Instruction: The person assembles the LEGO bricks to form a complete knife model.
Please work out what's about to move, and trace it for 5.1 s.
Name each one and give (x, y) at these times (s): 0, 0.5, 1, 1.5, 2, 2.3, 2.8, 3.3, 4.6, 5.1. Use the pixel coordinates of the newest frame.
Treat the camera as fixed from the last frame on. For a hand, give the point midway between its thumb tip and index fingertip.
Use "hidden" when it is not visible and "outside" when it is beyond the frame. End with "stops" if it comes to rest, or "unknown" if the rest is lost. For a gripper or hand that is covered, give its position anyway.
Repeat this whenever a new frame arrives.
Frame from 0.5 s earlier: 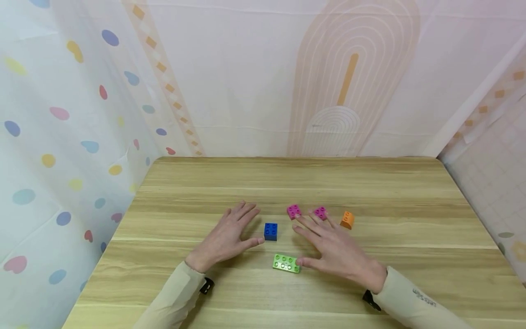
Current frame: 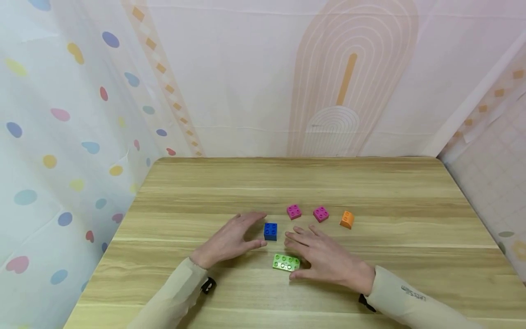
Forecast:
blue square brick: (270, 231) (270, 231) (271, 232) (277, 238) (283, 241) (285, 243) (288, 247) stops
lime green rectangular plate: (286, 263) (286, 263) (293, 260) (307, 239) (306, 234) (302, 235) (296, 237) (290, 239) stops
left hand: (255, 227) (258, 229) (258, 230) (263, 236) (268, 239) stops
right hand: (275, 259) (273, 263) (282, 258) (295, 241) (293, 234) (290, 235) (284, 239) (278, 240) stops

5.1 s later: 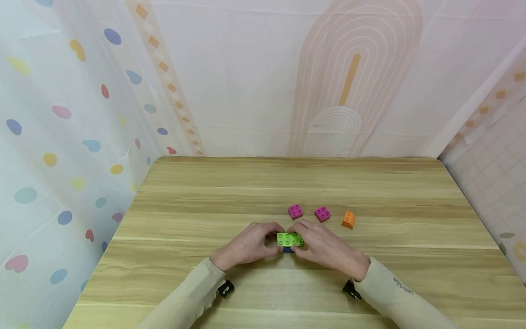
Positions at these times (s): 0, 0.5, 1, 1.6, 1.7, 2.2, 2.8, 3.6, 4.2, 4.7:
right hand: (278, 240) (282, 241) (282, 242) (281, 242) (281, 241) (281, 240) (296, 231) (307, 237) (307, 235) (302, 233)

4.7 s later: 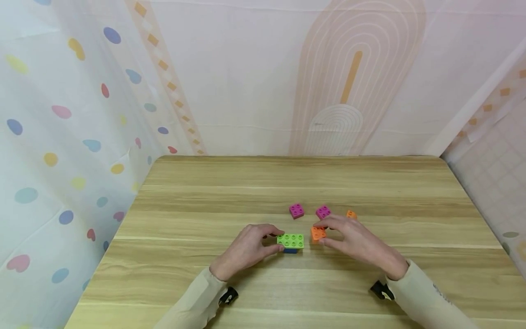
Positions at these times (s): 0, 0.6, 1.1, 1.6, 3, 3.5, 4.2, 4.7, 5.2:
orange square brick: (318, 234) (309, 233) (301, 234) (295, 236) (291, 238) stops
right hand: (303, 232) (294, 232) (286, 232) (280, 236) (276, 238) (286, 230) (307, 214) (310, 210) (308, 214)

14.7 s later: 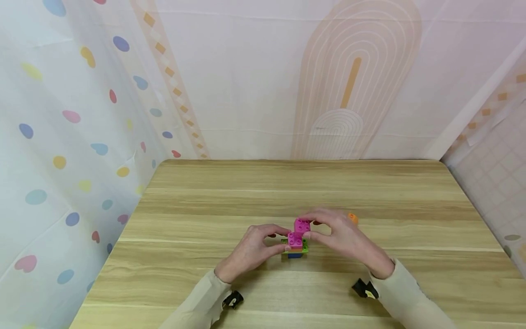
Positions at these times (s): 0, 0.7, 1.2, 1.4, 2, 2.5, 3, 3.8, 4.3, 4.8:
magenta square brick: (302, 227) (298, 235) stops
right hand: (288, 227) (283, 235) (282, 238) (282, 238) (282, 238) (281, 238) (281, 237) (283, 237) (307, 223) (334, 216)

